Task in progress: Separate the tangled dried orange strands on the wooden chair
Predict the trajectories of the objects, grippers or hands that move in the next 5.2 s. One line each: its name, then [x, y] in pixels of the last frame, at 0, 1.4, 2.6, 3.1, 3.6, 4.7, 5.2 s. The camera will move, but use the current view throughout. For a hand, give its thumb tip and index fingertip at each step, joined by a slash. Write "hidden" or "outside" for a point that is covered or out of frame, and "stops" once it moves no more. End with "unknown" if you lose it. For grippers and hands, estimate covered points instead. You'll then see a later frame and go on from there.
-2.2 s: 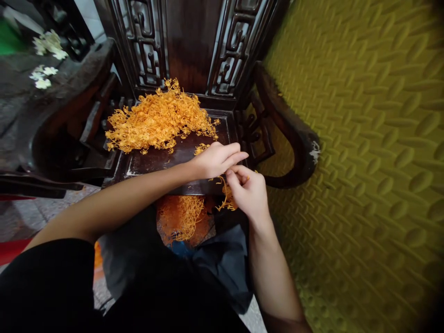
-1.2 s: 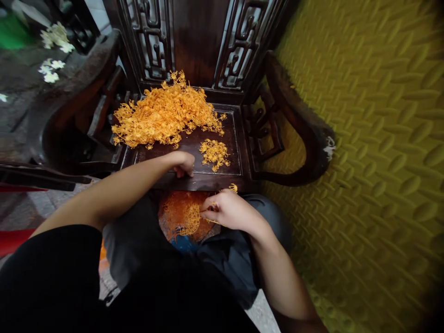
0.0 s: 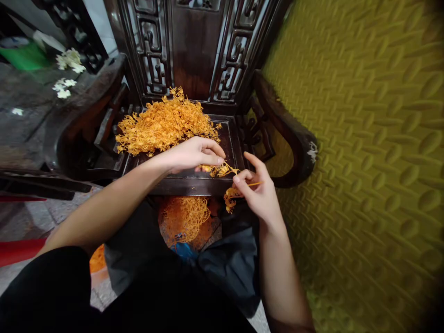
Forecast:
orange branching sprig: [231, 180] [238, 180] [233, 191] [236, 185] [220, 183] [228, 181] [233, 190]
left hand: [224, 161]/[225, 160] [220, 152]/[220, 147] [226, 178]/[229, 177] [224, 182]/[227, 173] [216, 175]/[215, 177] [216, 156]/[215, 157] [231, 156]/[227, 164]
right hand: [236, 177]/[242, 157] [253, 166]/[248, 160] [259, 168]/[266, 168] [288, 168]/[266, 166] [264, 178]/[312, 148] [236, 176]/[233, 184] [238, 178]/[235, 183]

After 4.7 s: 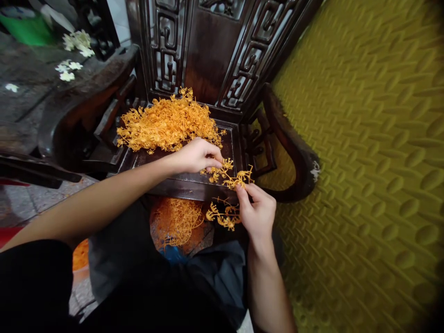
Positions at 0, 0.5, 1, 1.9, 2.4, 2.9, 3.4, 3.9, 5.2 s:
orange branching sprig: [230, 190] [234, 198] [234, 204] [233, 205] [231, 202] [231, 209] [240, 195] stops
left hand: [221, 163]/[220, 163] [236, 164]/[230, 171] [251, 177]/[248, 179] [222, 157]/[219, 158] [235, 153]/[227, 157] [239, 190]/[242, 192] [223, 165]/[221, 161] [229, 192]/[230, 190] [235, 191]/[252, 172]
right hand: [240, 186]/[235, 193] [240, 188]/[236, 192] [236, 192]/[235, 201] [238, 195]/[233, 193] [236, 194]/[230, 196] [237, 197]/[233, 202] [262, 182]/[260, 177] [252, 182]/[259, 174] [246, 191]/[251, 182]

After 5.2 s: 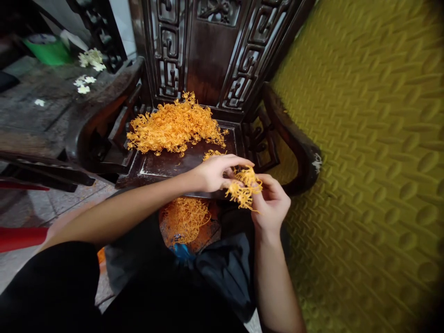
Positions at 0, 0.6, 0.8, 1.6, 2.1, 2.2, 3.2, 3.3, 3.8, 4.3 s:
orange branching sprig: [243, 189] [264, 172] [299, 188] [243, 189] [245, 183] [245, 184] [248, 183] [248, 183] [242, 194] [235, 201]
left hand: [239, 185]/[254, 166] [244, 176]/[244, 175] [232, 167]/[231, 164] [235, 155]/[236, 159] [248, 180]/[247, 178] [248, 181]/[246, 181] [258, 180]/[247, 176] [250, 166]/[241, 165] [224, 156]/[225, 150] [254, 176]/[250, 176]
right hand: [249, 184]/[254, 175] [259, 177]/[259, 178] [273, 176]/[271, 178] [251, 182]/[248, 186] [245, 183]/[247, 181] [251, 181]/[252, 178] [260, 178]/[258, 182] [267, 179]/[264, 184] [255, 180]/[252, 182] [246, 181]/[243, 189]

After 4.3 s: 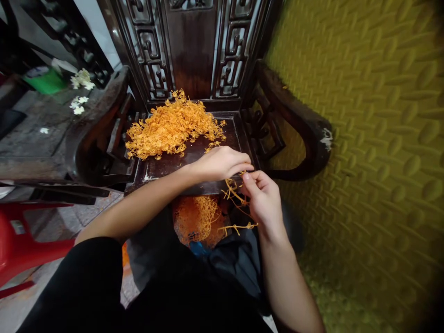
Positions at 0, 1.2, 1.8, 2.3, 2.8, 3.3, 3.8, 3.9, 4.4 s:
small orange floret: hidden hidden hidden hidden [216, 130] [220, 131] [218, 150] hidden hidden
left hand: [252, 167]/[251, 168] [198, 165]/[199, 160] [191, 173]/[193, 168] [194, 172]/[196, 167] [195, 172]/[199, 167] [194, 173]/[197, 168] [195, 164]/[194, 160] [193, 167]/[193, 162] [195, 172]/[196, 165]
right hand: [245, 174]/[245, 183] [240, 173]/[240, 163] [228, 143]/[227, 138] [224, 133]/[220, 133] [218, 132]/[216, 131] [221, 126]/[218, 125] [217, 153]/[216, 145] [216, 150]/[215, 147] [208, 150]/[210, 151]

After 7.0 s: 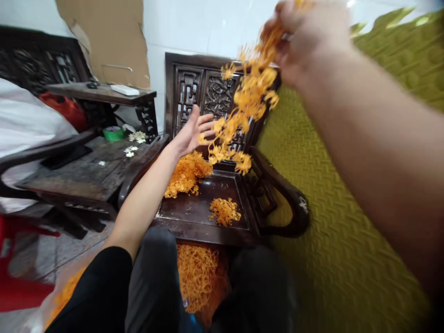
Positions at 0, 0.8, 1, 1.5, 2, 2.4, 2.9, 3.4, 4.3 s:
orange branching sprig: [248, 100] [176, 203] [175, 200] [179, 213] [189, 203] [189, 191] [252, 163] [237, 198] [222, 204]
orange branching sprig: hidden hidden hidden hidden hidden hidden [154, 174] [179, 173] hidden
left hand: [212, 128]/[208, 122] [173, 188]/[170, 183] [168, 183]/[163, 179] [149, 191]/[149, 192] [183, 197]/[176, 175] [171, 183]/[172, 168] [154, 159]/[154, 156] [195, 147]/[195, 145] [204, 200]/[204, 179]
right hand: outside [172, 197]/[168, 188] [174, 194]/[170, 184] [191, 211]/[181, 183] [197, 198]/[194, 187] [202, 185]/[205, 187] [261, 168]/[264, 171] [240, 176]/[239, 175] [232, 189]/[228, 193]

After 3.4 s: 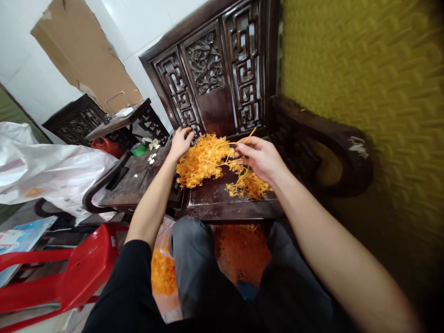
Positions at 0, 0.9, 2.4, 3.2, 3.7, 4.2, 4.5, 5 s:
orange branching sprig: [243, 171] [230, 182] [221, 194] [226, 191] [225, 192] [222, 187] [226, 182] [224, 186]
left hand: [193, 134]/[193, 132] [211, 183]/[207, 163] [227, 179]/[222, 167] [232, 181]/[222, 158] [229, 179]/[219, 158] [221, 168]/[214, 158] [227, 168]/[219, 160] [219, 171]/[219, 168]
right hand: [236, 147]/[239, 145] [234, 163]/[236, 169] [245, 167]/[243, 163] [229, 170]/[229, 179] [235, 165]/[233, 169] [245, 162]/[245, 164] [233, 167]/[239, 173] [253, 186]/[250, 172]

